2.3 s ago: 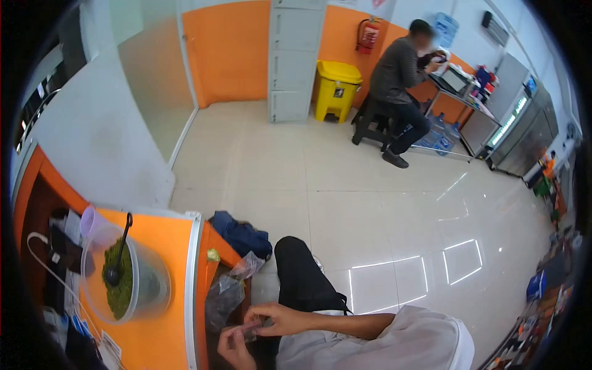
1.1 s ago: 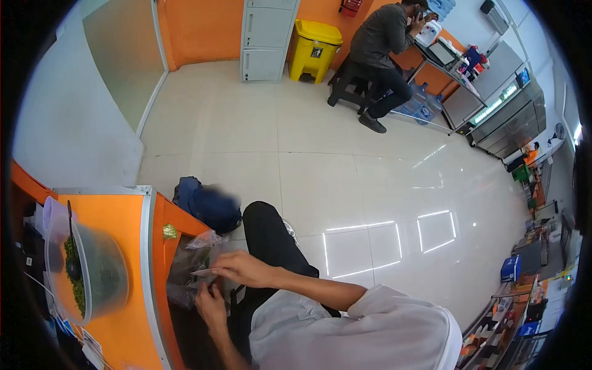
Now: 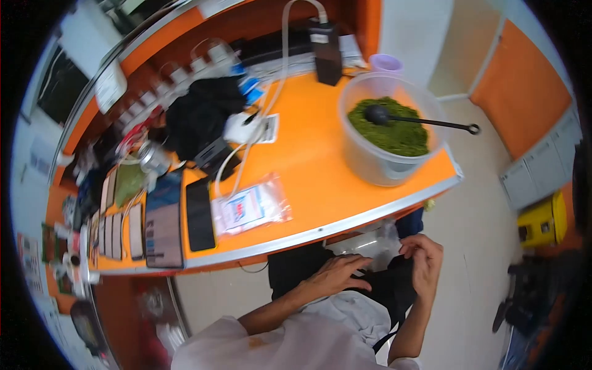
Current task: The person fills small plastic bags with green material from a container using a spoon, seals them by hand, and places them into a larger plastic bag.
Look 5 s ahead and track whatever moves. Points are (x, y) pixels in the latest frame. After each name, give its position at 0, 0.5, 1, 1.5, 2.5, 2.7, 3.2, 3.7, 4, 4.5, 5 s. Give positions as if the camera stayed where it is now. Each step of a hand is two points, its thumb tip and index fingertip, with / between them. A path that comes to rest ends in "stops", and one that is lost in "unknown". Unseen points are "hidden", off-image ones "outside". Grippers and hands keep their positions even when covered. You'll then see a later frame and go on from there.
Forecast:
bunch of small empty zip bags: hidden hidden hidden hidden hidden hidden hidden hidden hidden (311, 188) (289, 156)
labelled pack of zip bags: (250, 207) (247, 206) (242, 210) (257, 197) (251, 195) (251, 200) (254, 199) (253, 196) (255, 193) (259, 200) (254, 200)
left hand: (365, 276)/(369, 261) (274, 231)/(265, 209) (277, 227)/(252, 190) (295, 218)/(268, 180) (278, 210)/(256, 186) (290, 215)/(264, 183) (299, 217)/(269, 182) (302, 220)/(267, 181) (301, 215)/(269, 182) (287, 215)/(261, 176) (286, 218)/(254, 178)
right hand: (401, 246)/(402, 244) (296, 204)/(294, 195) (270, 208)/(267, 197) (276, 220)/(276, 194) (267, 204)/(270, 187) (264, 192)/(271, 187) (274, 184)/(281, 184) (268, 189)/(274, 188) (279, 186)/(282, 180) (312, 185)/(310, 184) (298, 175)/(295, 166)

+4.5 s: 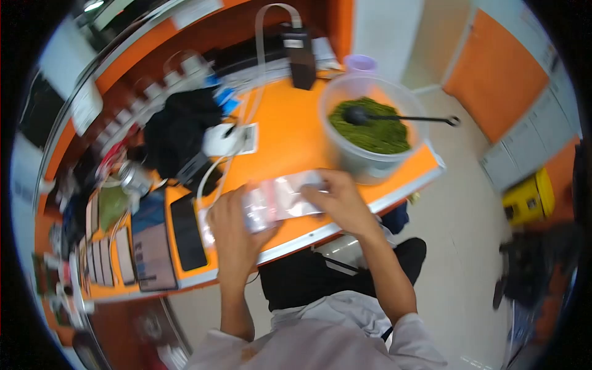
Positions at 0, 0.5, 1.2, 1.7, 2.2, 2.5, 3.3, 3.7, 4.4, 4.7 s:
small clear zip bag: hidden hidden hidden hidden hidden hidden (369, 263) (360, 271) (355, 269) (351, 270)
bunch of small empty zip bags: (298, 194) (272, 164) (278, 177) stops
labelled pack of zip bags: (245, 211) (240, 212) (238, 213) stops
left hand: (276, 224)/(247, 187) (276, 227)/(239, 190) (273, 225)/(239, 193) (274, 226)/(240, 192) (252, 231)/(246, 217) (319, 239)/(319, 230) (365, 268)/(366, 267) (360, 269)/(358, 265) (354, 267)/(349, 262) (350, 271)/(346, 269)
right hand: (300, 191)/(297, 191) (284, 182)/(280, 174) (274, 170)/(273, 155) (265, 160)/(265, 155) (277, 214)/(260, 185) (340, 257)/(338, 226) (374, 284)/(380, 272) (366, 271)/(361, 266) (354, 268)/(351, 263) (350, 270)/(349, 265)

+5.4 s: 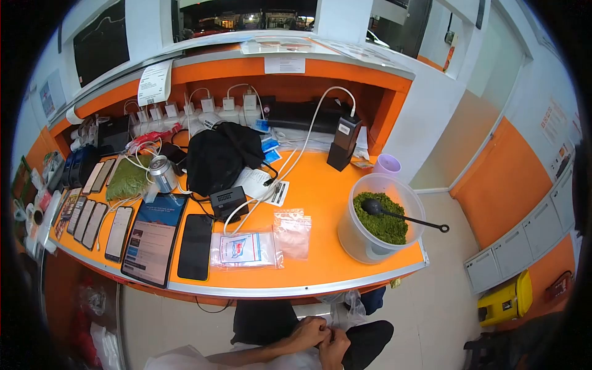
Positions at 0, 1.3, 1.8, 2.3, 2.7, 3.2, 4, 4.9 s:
small clear zip bag: (328, 333) (317, 327) (316, 321) (320, 323) (336, 316) (339, 321) (349, 330) (354, 293)
left hand: (328, 330)/(322, 330) (315, 327)/(312, 329) (315, 319)/(312, 317) (319, 317)/(315, 314) (325, 301)/(325, 302) (335, 304)/(329, 312) (345, 344)/(363, 318) (354, 311)/(364, 274)
right hand: (327, 331)/(330, 328) (316, 328)/(317, 325) (318, 322)/(321, 322) (327, 321)/(329, 320) (351, 322)/(357, 321) (343, 331)/(350, 319) (353, 335)/(356, 330) (405, 223)/(400, 214)

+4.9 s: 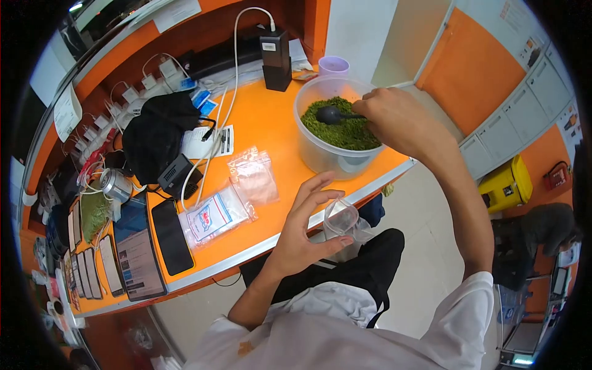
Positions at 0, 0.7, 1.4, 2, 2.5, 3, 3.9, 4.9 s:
black long-handled spoon: (359, 116) (372, 132) (368, 133) (376, 108) (384, 113) (391, 102) (363, 84) (398, 71)
small clear zip bag: (340, 222) (340, 209) (340, 210) (282, 190) (319, 102) (334, 99) (345, 84) (306, 63)
left hand: (348, 242)/(343, 196) (351, 226)/(340, 185) (354, 225)/(344, 186) (305, 210)/(286, 153) (323, 120)/(325, 76) (334, 122)/(338, 79) (355, 115)/(344, 70) (333, 70)/(325, 40)
right hand: (372, 122)/(363, 114) (376, 132)/(371, 129) (363, 139)/(358, 136) (391, 112)/(398, 115) (396, 116)/(404, 119) (405, 104)/(412, 107) (381, 92)/(371, 84) (427, 81)/(424, 74)

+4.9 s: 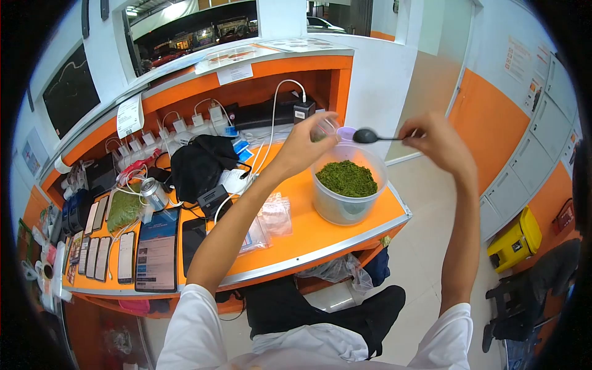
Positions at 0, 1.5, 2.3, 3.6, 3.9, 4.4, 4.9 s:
black long-handled spoon: (388, 139) (368, 175) stops
small clear zip bag: (323, 132) (338, 164) (367, 216) (335, 275) (341, 279) (358, 297) (369, 301)
left hand: (339, 139)/(337, 116) (343, 188)/(351, 173) (351, 223)/(351, 212) (331, 275)/(331, 269) (336, 280)/(337, 273) (353, 296)/(355, 291) (357, 277)/(358, 275)
right hand: (404, 144)/(403, 139) (368, 144)/(368, 147) (397, 212)/(398, 212) (339, 274)/(343, 269) (346, 278)/(350, 275) (359, 300)/(372, 301) (372, 302)/(371, 300)

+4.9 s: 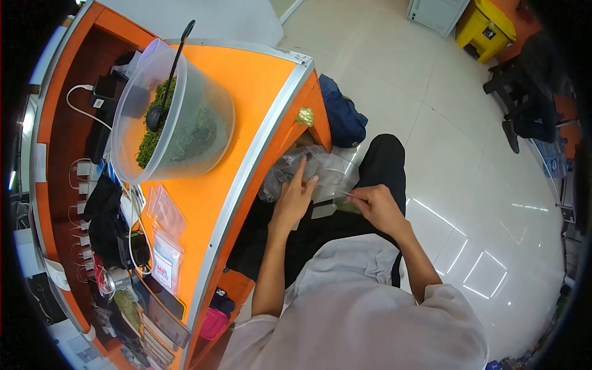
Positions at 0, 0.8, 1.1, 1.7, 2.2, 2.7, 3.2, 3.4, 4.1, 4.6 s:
small clear zip bag: (348, 203) (294, 195) hidden hidden hidden hidden hidden hidden hidden hidden
small clear zip bag: hidden hidden hidden (173, 221) (176, 215) (189, 219) (235, 218) (259, 214) (274, 221) (288, 230)
large clear plastic bag: (305, 176) (292, 201) (277, 213) (228, 251) stops
left hand: (313, 179)/(315, 173) (311, 222)/(311, 214) (299, 231)/(292, 211) (275, 245)/(273, 233) (246, 264)/(238, 248) (182, 273)/(180, 242) (231, 255)/(234, 226) (249, 236)/(258, 219) (279, 232)/(276, 231) (285, 233)/(285, 232)
right hand: (353, 202)/(349, 199) (297, 184)/(286, 176) (190, 237)/(178, 234) (191, 226)/(188, 219) (192, 232)/(194, 217) (203, 237)/(209, 220) (237, 215)/(246, 198) (257, 202)/(268, 185) (289, 239)/(276, 223) (296, 241)/(284, 226)

